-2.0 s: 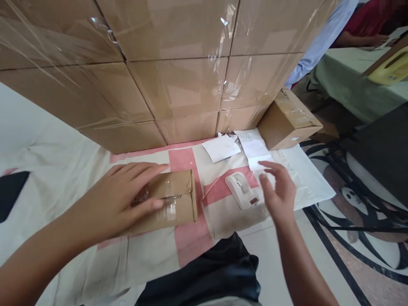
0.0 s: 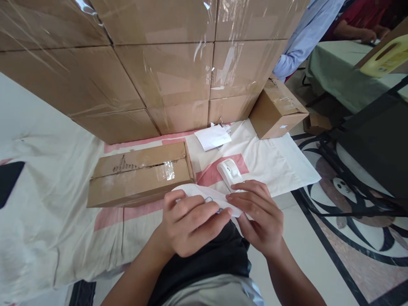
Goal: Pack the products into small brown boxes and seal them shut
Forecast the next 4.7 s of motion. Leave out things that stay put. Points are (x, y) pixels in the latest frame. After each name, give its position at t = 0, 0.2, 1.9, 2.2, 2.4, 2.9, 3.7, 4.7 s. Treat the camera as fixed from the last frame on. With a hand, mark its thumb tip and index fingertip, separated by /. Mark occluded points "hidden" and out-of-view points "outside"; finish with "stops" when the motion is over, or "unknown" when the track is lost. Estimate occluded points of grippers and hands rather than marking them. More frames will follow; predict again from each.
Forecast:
white sheet of blue-bordered labels: (207, 198) (211, 194) (216, 197) (217, 194) (214, 199) (215, 212) (236, 211) (240, 149)
left hand: (221, 212)/(229, 215) (221, 206)/(228, 207) (229, 208)/(229, 203) (230, 209)/(234, 207) unknown
right hand: (236, 209)/(227, 205) (235, 204)/(227, 202) (235, 201)/(230, 202) (238, 205)/(232, 206) (237, 206)/(232, 209) (240, 215)/(233, 214) (247, 238)/(237, 241) (241, 159)/(233, 154)

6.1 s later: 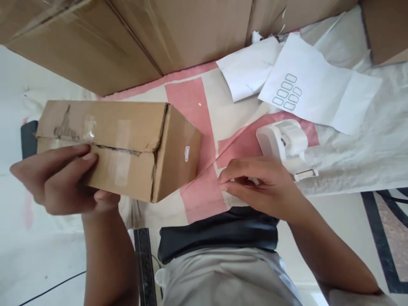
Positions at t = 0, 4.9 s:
left hand: (112, 199)/(86, 160) (181, 185)/(148, 189)
right hand: (223, 182)/(222, 188) (193, 161)/(194, 169)

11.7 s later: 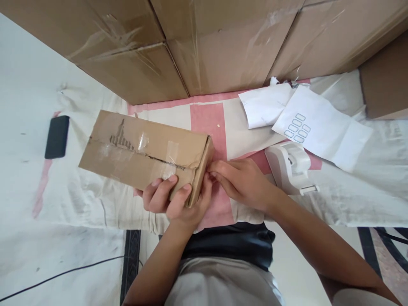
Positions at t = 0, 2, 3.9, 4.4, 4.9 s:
small brown cardboard box with black marking: (148, 156) (142, 159) (158, 154) (157, 156) (152, 157)
left hand: (200, 177)/(183, 192) (194, 183)/(174, 199) (198, 179)/(172, 167) (194, 178)/(170, 175) (191, 181)/(164, 187)
right hand: (215, 174)/(211, 178) (208, 182)/(206, 180) stops

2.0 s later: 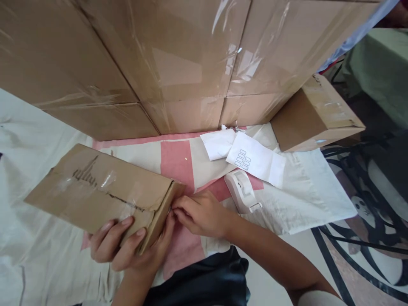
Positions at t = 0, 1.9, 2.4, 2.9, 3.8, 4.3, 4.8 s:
small brown cardboard box with black marking: (104, 196) (124, 189) (122, 191) (117, 192) (122, 184) stops
left hand: (163, 215)/(138, 236) (167, 210)/(138, 200) (163, 209)/(135, 209) (159, 213)/(127, 224) (162, 206)/(133, 225) (160, 207)/(127, 222) (162, 205)/(132, 229)

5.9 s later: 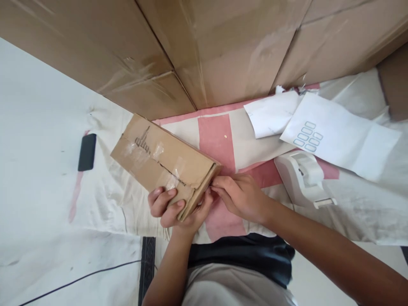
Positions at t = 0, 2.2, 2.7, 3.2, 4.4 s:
left hand: (202, 186)/(178, 201) (204, 193)/(181, 209) unknown

